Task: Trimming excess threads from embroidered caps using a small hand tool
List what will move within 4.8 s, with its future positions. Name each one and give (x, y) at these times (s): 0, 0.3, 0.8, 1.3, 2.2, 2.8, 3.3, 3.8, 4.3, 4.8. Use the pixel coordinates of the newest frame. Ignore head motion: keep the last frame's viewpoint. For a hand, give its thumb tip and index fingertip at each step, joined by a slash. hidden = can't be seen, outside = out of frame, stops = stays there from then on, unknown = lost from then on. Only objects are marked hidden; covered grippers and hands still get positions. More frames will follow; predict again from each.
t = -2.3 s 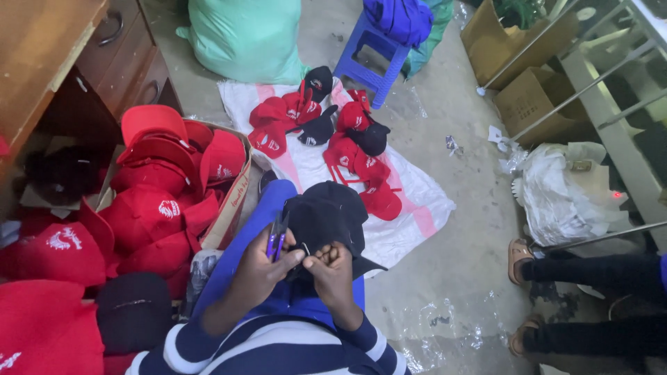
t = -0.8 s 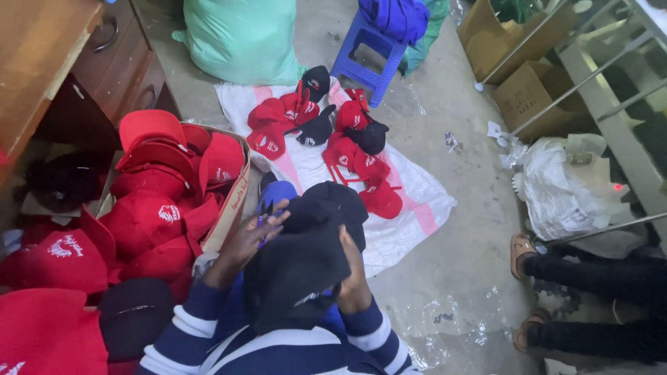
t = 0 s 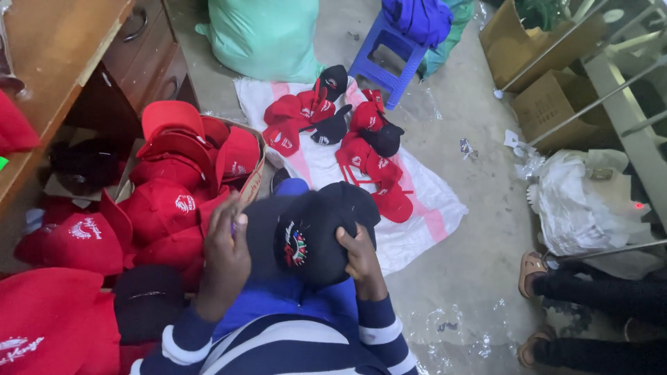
purple thread snips: (233, 224) (278, 227) (269, 226) (269, 221) (270, 208) (276, 245) (300, 293) (274, 248) (306, 254) (313, 259)
black embroidered cap: (302, 240) (307, 256) (288, 268) (172, 266) stops
black embroidered cap: (352, 204) (352, 204) (352, 204) (340, 225) (312, 258) (286, 251) (295, 227) (315, 229) stops
left hand: (242, 215)/(246, 200) (292, 258)/(305, 257) (278, 228)/(282, 221) (118, 248)/(106, 235) (280, 212)/(287, 222) (291, 248)/(310, 248) (316, 302)/(295, 301) (284, 236)/(296, 227) (315, 261)/(310, 235) (316, 266)/(313, 241)
right hand: (336, 226)/(330, 221) (334, 222)/(329, 228) (319, 240)/(318, 232) (333, 270)/(348, 248) (325, 293)/(325, 271) (280, 323)/(271, 304) (338, 213)/(320, 202) (311, 246)/(308, 224) (315, 254)/(336, 276) (314, 262)/(334, 279)

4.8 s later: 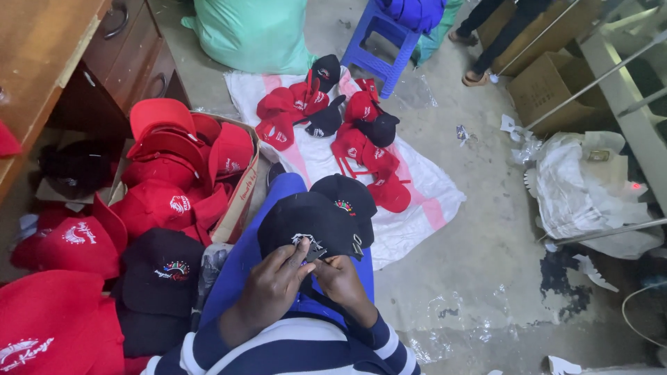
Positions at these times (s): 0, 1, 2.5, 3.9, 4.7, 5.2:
right hand: (310, 260)/(331, 277) (311, 258)/(332, 283) (303, 262)/(330, 283) (346, 231)/(330, 274) (349, 233)/(327, 273) (333, 235)/(328, 271)

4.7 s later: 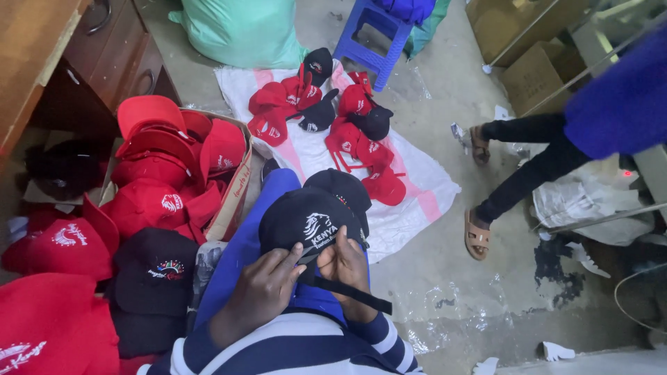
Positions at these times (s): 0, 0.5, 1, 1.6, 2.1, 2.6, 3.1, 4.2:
right hand: (343, 226)/(322, 267) (326, 229)/(322, 265) (321, 234)/(333, 259) (320, 235)/(330, 261) (323, 233)/(337, 263) (325, 234)/(321, 263) (326, 234)/(317, 255) (327, 235)/(337, 268)

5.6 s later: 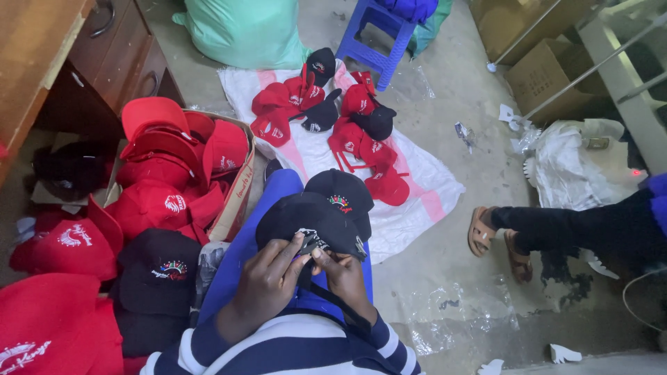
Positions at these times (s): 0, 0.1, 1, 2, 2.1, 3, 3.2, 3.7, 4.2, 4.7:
purple thread snips: (306, 248) (307, 248) (299, 252) (310, 276) (311, 279) (233, 269) (280, 257) (276, 259) (250, 258) (262, 261)
black embroidered cap: (306, 228) (306, 228) (308, 230) (302, 229) (300, 232) (299, 220) (294, 225) (292, 225) (295, 233) (291, 232)
left hand: (304, 256)/(300, 234) (303, 257)/(300, 234) (302, 253)/(297, 233) (322, 291)/(338, 280) (337, 328)/(358, 321) (262, 279)/(260, 277) (299, 259)/(293, 245) (293, 256)/(293, 252) (276, 269)/(271, 267) (288, 257)/(279, 273)
right hand: (315, 250)/(313, 265) (314, 251)/(313, 270) (311, 252)/(313, 276) (318, 263)/(325, 273) (296, 254)/(306, 274) (328, 231)/(319, 212) (299, 246)/(294, 212) (298, 247)/(292, 235) (307, 245)/(307, 239) (303, 238)/(303, 241)

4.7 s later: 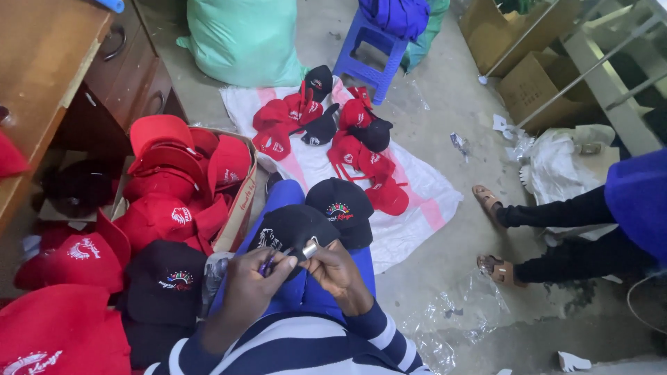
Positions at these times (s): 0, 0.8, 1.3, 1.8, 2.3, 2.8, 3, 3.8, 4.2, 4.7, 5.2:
purple thread snips: (268, 264) (275, 263) (277, 264) (281, 269) (287, 266) (282, 269) (283, 269) (272, 259) (280, 262) (292, 271) (287, 268)
left hand: (293, 259)/(284, 275) (294, 260)/(288, 270) (297, 261)/(286, 273) (299, 259)/(287, 275) (303, 261)/(290, 278) (300, 258)/(298, 270) (303, 258)/(297, 271) (294, 257)/(287, 269) (300, 262)/(291, 246) (304, 274)/(298, 272) (308, 271)/(310, 263)
right hand: (306, 243)/(306, 245) (309, 240)/(310, 241) (310, 234)/(319, 243) (306, 246)/(316, 243) (307, 241)/(317, 248) (301, 253)/(317, 251) (303, 249)/(317, 252) (301, 245)/(312, 213) (301, 252)/(304, 232) (294, 261)/(295, 261) (293, 261)/(291, 256)

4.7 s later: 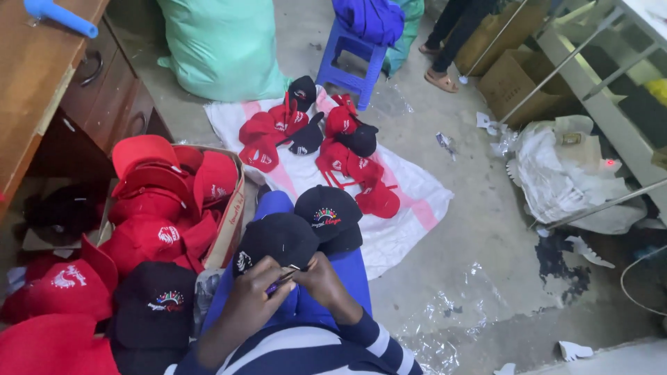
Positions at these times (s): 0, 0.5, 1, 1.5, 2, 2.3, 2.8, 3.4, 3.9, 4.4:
purple thread snips: (279, 282) (273, 279) (253, 283) (261, 278) (256, 270) (222, 255) (218, 244) (235, 243) (252, 239) (262, 246)
black embroidered cap: (276, 245) (275, 244) (291, 241) (306, 245) (281, 248) (296, 255) (276, 276) (272, 282) (281, 282) (299, 295)
left hand: (292, 284)/(286, 283) (295, 280)/(297, 273) (272, 281)/(253, 288) (288, 271)/(278, 280) (290, 269)/(268, 257) (242, 249)/(243, 250) (229, 241)/(237, 237) (253, 246)/(262, 240) (260, 241)/(268, 232) (270, 242)/(277, 239)
right hand: (282, 272)/(282, 271) (281, 272)/(279, 267) (286, 291)/(291, 274) (286, 283)/(300, 284) (296, 293)/(297, 244) (297, 267)/(309, 258) (300, 272)/(300, 285) (295, 290)/(290, 297) (318, 288)/(320, 288) (308, 278)/(299, 282)

